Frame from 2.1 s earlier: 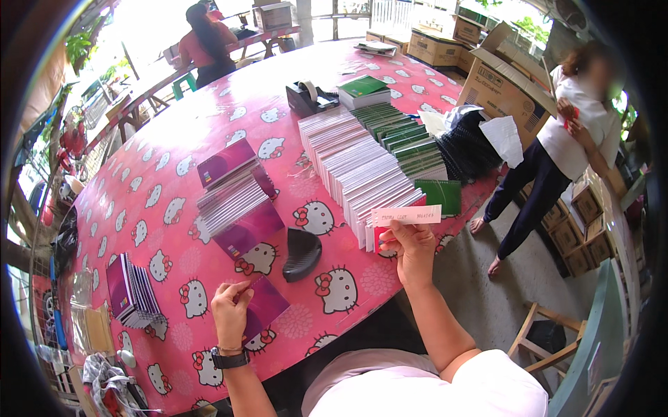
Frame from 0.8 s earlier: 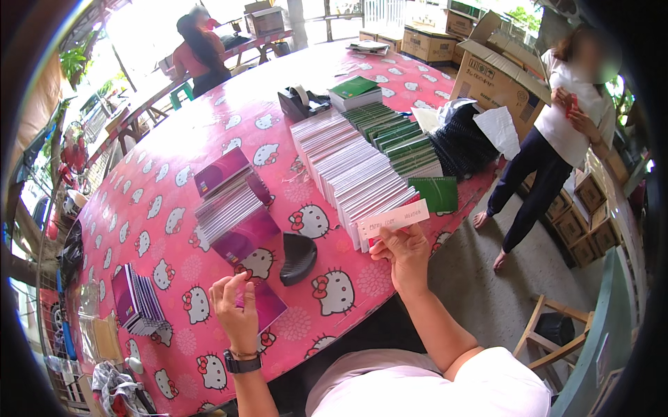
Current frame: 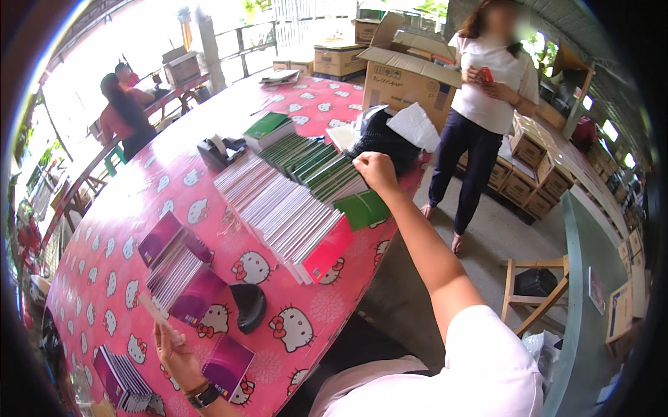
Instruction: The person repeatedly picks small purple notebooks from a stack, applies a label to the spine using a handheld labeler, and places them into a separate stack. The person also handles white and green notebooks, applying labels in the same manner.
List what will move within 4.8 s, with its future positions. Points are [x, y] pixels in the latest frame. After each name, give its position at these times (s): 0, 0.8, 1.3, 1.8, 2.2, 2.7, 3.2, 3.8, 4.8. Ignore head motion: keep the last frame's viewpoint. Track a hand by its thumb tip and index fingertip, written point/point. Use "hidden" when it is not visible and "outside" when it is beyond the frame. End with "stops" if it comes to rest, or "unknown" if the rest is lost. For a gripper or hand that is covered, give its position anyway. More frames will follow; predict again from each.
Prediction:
pale pink paper label: [157, 313] [164, 313] [177, 312] [192, 305] [205, 311] [201, 312] [176, 308] [169, 308] [132, 325]
black spiral binding coil: hidden [367, 142] [352, 184] [332, 243] [311, 302] [330, 304] [329, 300] [332, 300] [304, 315]
left hand: [161, 329]/[158, 320] [163, 330]/[160, 321] [175, 320]/[175, 313] [186, 318]/[184, 310] [198, 321]/[192, 317] [187, 318]/[185, 313] [180, 321]/[165, 312] [176, 323]/[158, 314] [146, 338]/[131, 336]
right hand: [353, 163]/[355, 165] [354, 144]/[361, 142] [369, 138]/[372, 134] [397, 110]/[381, 104] [284, 320]/[273, 313] [294, 306]/[272, 291] [291, 291]/[279, 291] [289, 291]/[281, 293] [278, 300]/[269, 300]

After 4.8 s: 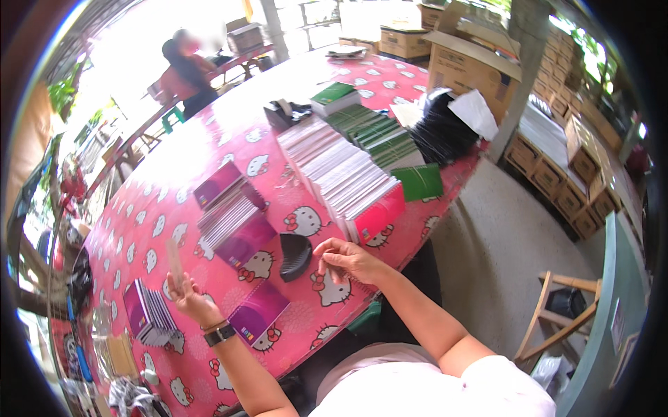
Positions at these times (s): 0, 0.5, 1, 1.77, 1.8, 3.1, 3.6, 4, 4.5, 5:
pale pink paper label: [174, 261] [186, 263] [190, 270] [201, 261] [202, 261] [185, 269] [186, 265] [184, 269] [197, 260] [204, 254]
bright pink notebook: [380, 215] [380, 215] [380, 215] [380, 215] [380, 215] [380, 215] [380, 215] [380, 215] [383, 249] [358, 261]
black spiral binding coil: [345, 278] [354, 286] [353, 276] [316, 233] [315, 231] [324, 235] stops
left hand: [185, 274]/[171, 272] [191, 277]/[179, 273] [198, 281]/[184, 279] [207, 275]/[192, 270] [207, 276]/[193, 270] [194, 286]/[183, 278] [194, 283]/[182, 276] [193, 283]/[183, 275] [202, 277]/[190, 269] [208, 271]/[195, 265]
right hand: [325, 254]/[317, 254] [318, 264]/[311, 266] [331, 260]/[323, 263] [312, 238]/[306, 227] [312, 237]/[304, 225] [454, 306]/[453, 307] [458, 305]/[456, 305] [489, 207]/[489, 201] [383, 229]/[395, 211] [365, 238]/[388, 212]

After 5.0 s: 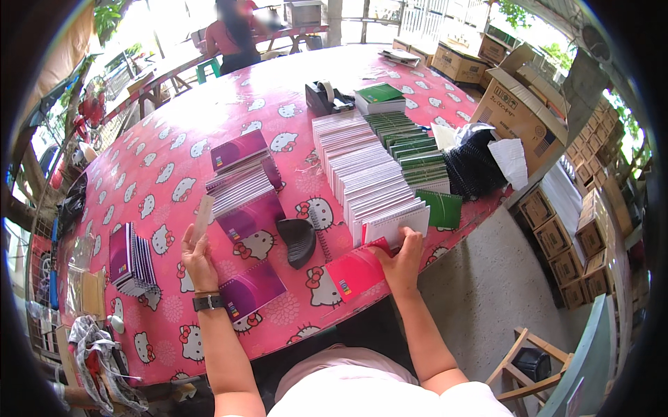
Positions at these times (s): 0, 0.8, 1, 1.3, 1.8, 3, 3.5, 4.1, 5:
pale pink paper label: [202, 217] [395, 268] [395, 264] [392, 264] [392, 259] [395, 258] [387, 260] stops
bright pink notebook: [358, 269] [392, 235] [393, 235] [391, 235] [392, 235] [391, 235] [387, 240] [391, 244] [384, 246]
green notebook: [440, 208] [441, 206] [437, 210] [436, 210] [434, 201] [430, 177] stops
left hand: [202, 235]/[191, 225] [375, 271]/[388, 257] [373, 268]/[386, 253] [370, 268]/[383, 251] [371, 267]/[382, 249] [373, 270]/[384, 251] [367, 269]/[377, 253] stops
right hand: [370, 248]/[400, 228] [421, 219]/[437, 210] [438, 218]/[457, 204] [430, 223]/[458, 197] [445, 210]/[463, 192] [428, 222]/[428, 217] [477, 164]/[479, 153] [405, 167]/[409, 166] [418, 184]/[408, 185]

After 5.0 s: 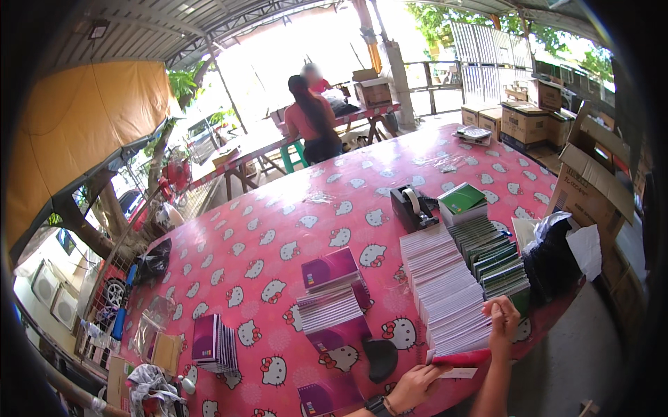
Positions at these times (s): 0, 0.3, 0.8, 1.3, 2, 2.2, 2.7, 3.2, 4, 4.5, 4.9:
pale pink paper label: [457, 373] [458, 373] [458, 374] [459, 374] [443, 351] [390, 320] [299, 326] [248, 383] [252, 380] [253, 381] [150, 393]
green notebook: [518, 303] [518, 303] [511, 309] [509, 311] [511, 307] [504, 312] stops
left hand: [439, 381]/[451, 364] [440, 380]/[452, 364] [439, 382]/[451, 365] [439, 382]/[452, 365] [425, 362]/[425, 345] [382, 339]/[375, 318] [297, 342]/[283, 329] [253, 393]/[240, 386] [259, 390]/[244, 383] [260, 390]/[245, 383] [171, 409]/[158, 409]
right hand: [497, 306]/[488, 307] [513, 301]/[506, 297] [539, 290]/[535, 285] [539, 293]/[534, 288] [540, 292]/[534, 291] [518, 311]/[511, 309] [419, 304]/[427, 272] [420, 298]/[428, 267] [378, 315]/[383, 277] [377, 315]/[383, 275] [417, 305]/[428, 267]

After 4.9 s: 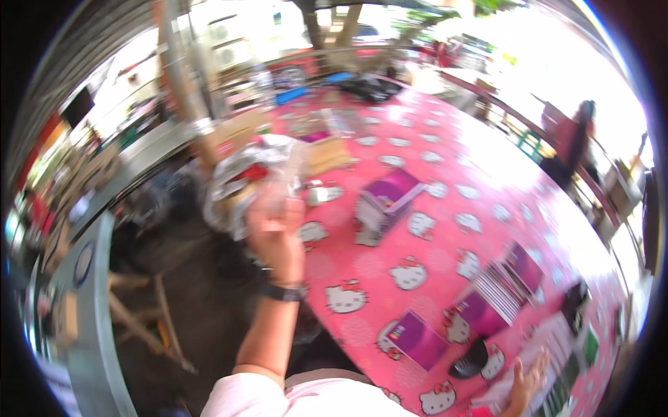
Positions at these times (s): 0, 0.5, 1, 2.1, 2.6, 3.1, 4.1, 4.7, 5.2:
pale pink paper label: [294, 172] [393, 256] [416, 325] [492, 310] [517, 329] [563, 353] [568, 353] [562, 354] [556, 360]
strip of clear tape: hidden hidden hidden hidden [584, 310] [583, 336] [567, 350] [559, 359] [555, 365]
left hand: [299, 206]/[280, 191] [383, 271]/[384, 250] [404, 326]/[417, 309] [468, 284]/[466, 285] [500, 301]/[497, 305] [559, 341]/[559, 344] [570, 333]/[569, 338] [568, 333]/[564, 337] [563, 332]/[557, 329]
right hand: [515, 359]/[542, 349] [544, 364]/[559, 352] [439, 339]/[443, 331] [579, 326]/[578, 334] [586, 310]/[583, 317] [582, 353]/[575, 360] [553, 381]/[546, 387] [551, 384]/[545, 389] [548, 388]/[543, 394]

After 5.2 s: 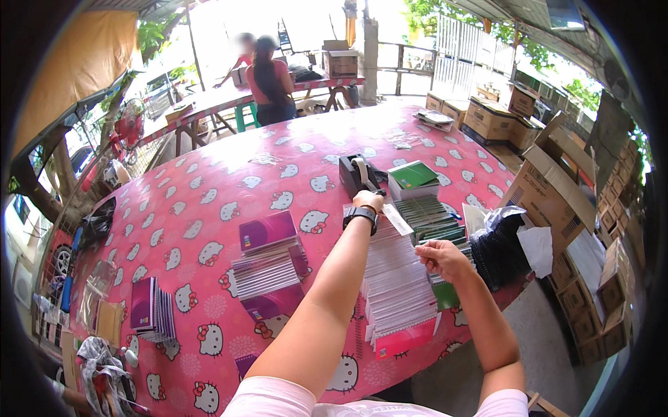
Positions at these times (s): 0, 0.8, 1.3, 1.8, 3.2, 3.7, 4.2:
pale pink paper label: [397, 219] [392, 204] [187, 391] [174, 402] [182, 403] [170, 409] [170, 409]
strip of clear tape: [400, 223] [399, 213] [201, 389] [182, 400] hidden hidden hidden
left hand: [377, 198]/[370, 202] [374, 173]/[374, 175] [163, 380]/[165, 378] [159, 397]/[157, 400] [173, 392]/[153, 394] outside/[204, 400] [227, 364]/[211, 345]
right hand: [414, 245]/[418, 252] [424, 248]/[426, 255] [238, 399]/[243, 397] [204, 403]/[206, 393] outside/[264, 410] outside [293, 416]/[295, 408]

